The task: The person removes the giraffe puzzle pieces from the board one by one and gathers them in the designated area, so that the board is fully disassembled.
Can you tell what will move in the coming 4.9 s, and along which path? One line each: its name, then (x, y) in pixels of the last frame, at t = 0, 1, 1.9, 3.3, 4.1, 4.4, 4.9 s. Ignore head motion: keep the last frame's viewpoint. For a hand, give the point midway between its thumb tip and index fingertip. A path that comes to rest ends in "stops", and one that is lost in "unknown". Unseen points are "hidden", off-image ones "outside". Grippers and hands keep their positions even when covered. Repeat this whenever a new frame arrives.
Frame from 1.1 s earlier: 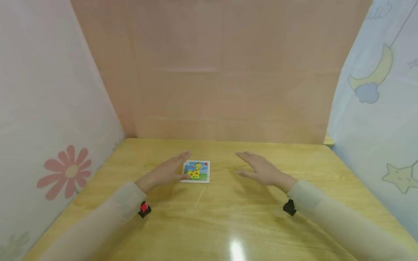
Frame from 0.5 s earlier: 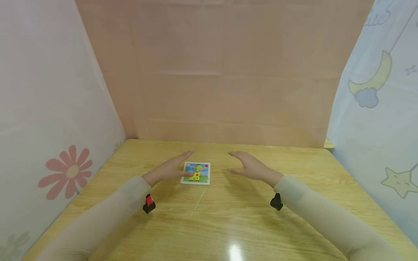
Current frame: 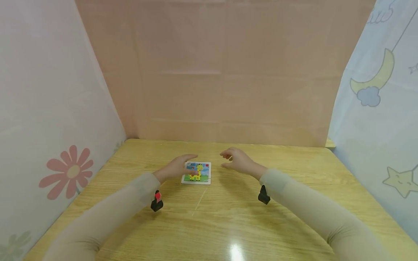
blue puzzle piece with red spot: (206, 166) (206, 166) (205, 166) (205, 165) (209, 161) (214, 158) (224, 154)
left hand: (201, 165) (204, 172) stops
right hand: (224, 161) (211, 168) (209, 169) (211, 164) (214, 159) (219, 155) (231, 152)

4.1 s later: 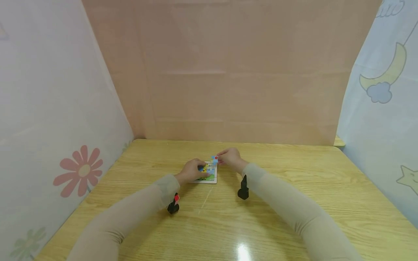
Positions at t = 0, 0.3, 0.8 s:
blue puzzle piece with red spot: (215, 159) (220, 157) (230, 153)
right hand: (220, 158) (225, 154) (237, 151)

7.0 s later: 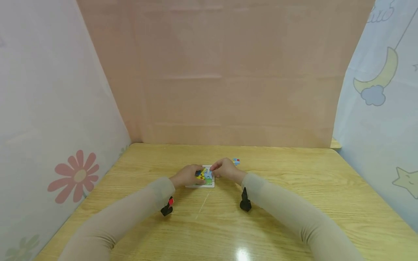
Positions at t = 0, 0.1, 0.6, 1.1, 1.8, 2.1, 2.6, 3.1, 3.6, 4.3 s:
light blue puzzle piece with yellow tab: (208, 175) (208, 174) (207, 171) (210, 167) (220, 162) (226, 161) (237, 159) (247, 161) (251, 162) (250, 162)
right hand: (214, 174) (214, 174) (213, 171) (216, 166) (227, 160) (233, 159) (244, 157) (255, 160) (260, 160) (260, 158)

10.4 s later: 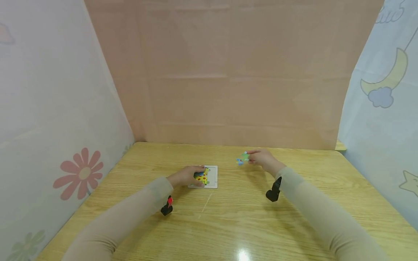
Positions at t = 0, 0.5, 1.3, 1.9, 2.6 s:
green puzzle piece: (246, 157) (257, 157) (269, 161) stops
right hand: (251, 157) (264, 157) (278, 161) stops

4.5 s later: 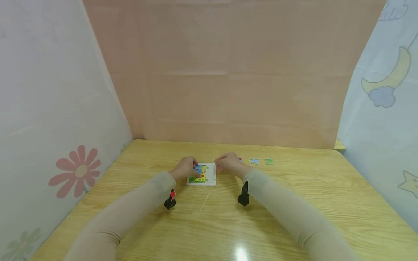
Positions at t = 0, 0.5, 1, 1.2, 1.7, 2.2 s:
blue and yellow giraffe-head puzzle piece: (202, 167) (202, 167) (203, 167) (202, 167) (201, 166) (211, 163)
right hand: (218, 164) (211, 170) (209, 172) (211, 171) (208, 165) (218, 162)

